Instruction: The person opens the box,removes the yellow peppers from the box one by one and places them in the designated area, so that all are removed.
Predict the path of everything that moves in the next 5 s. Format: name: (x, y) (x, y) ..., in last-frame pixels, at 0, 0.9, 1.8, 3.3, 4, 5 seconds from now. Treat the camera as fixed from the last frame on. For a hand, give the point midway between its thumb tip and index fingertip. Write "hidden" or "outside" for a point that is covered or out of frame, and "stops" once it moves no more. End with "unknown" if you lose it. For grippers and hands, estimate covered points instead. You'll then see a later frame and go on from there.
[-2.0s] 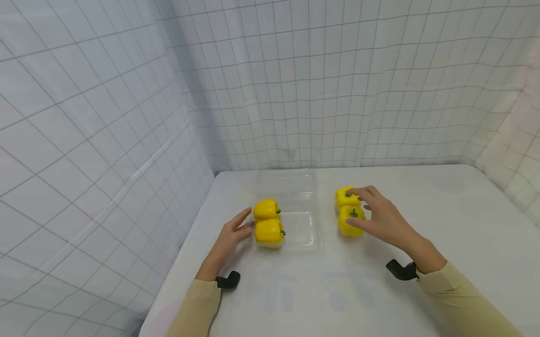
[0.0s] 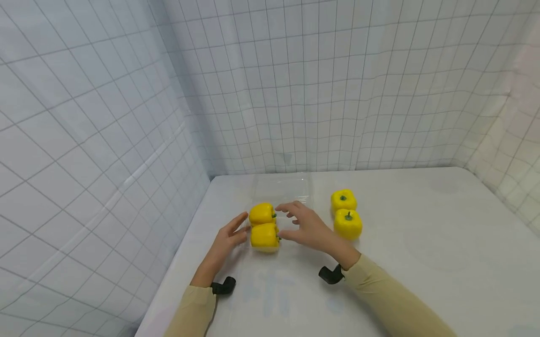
yellow bell pepper: (264, 237) (264, 237) (267, 237) (284, 225) (295, 213) (313, 197)
right hand: (269, 222) (257, 234) (257, 233) (272, 223) (282, 212) (301, 196)

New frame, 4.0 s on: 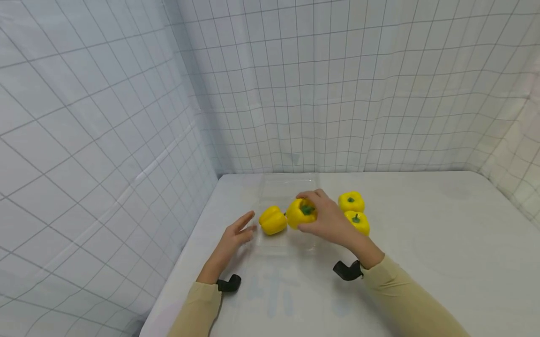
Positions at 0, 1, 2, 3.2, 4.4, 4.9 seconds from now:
yellow bell pepper: (302, 213) (320, 198) (344, 192) (381, 185) (382, 200) (379, 202)
right hand: (288, 212) (309, 196) (332, 189) (368, 181) (367, 198) (363, 199)

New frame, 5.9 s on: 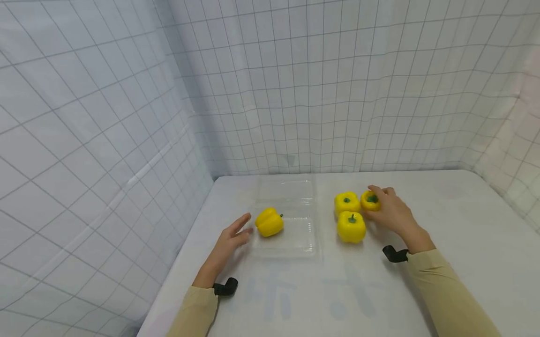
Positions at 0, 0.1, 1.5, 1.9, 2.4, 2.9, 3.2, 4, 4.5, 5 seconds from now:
right hand: (356, 199) (356, 198) (333, 187) (315, 189) (292, 197) (279, 205) (270, 210) (260, 219) stops

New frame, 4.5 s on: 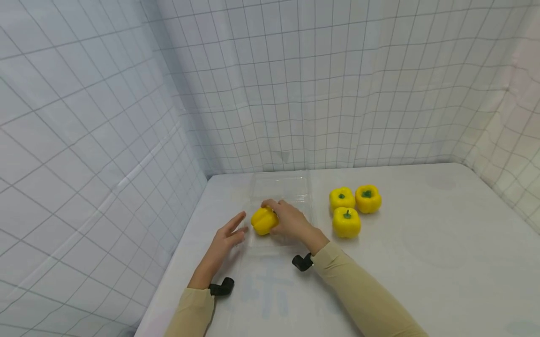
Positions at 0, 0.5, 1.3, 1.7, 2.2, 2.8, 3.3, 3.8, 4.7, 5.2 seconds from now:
yellow bell pepper: (265, 221) (263, 222) (263, 224) (265, 222) (267, 219) (270, 216) (272, 212) (279, 205) (301, 195) (317, 191)
right hand: (258, 219) (258, 220) (257, 221) (258, 219) (259, 217) (262, 213) (264, 210) (271, 204) (292, 194) (307, 189)

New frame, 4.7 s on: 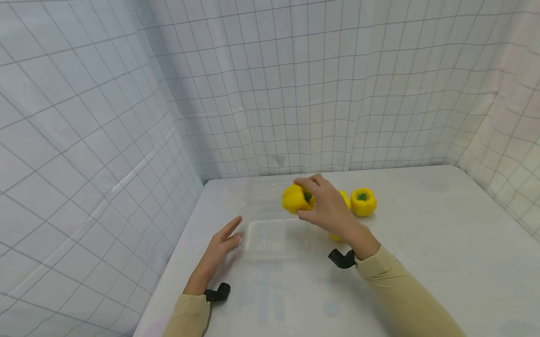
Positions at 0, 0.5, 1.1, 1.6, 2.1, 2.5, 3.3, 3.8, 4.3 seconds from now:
yellow bell pepper: (297, 198) (313, 194) (333, 192) (352, 192) (367, 201) (375, 207) (373, 221) (369, 225) (368, 225)
right hand: (287, 197) (302, 193) (322, 189) (341, 191) (356, 199) (365, 206) (361, 220) (356, 222) (354, 223)

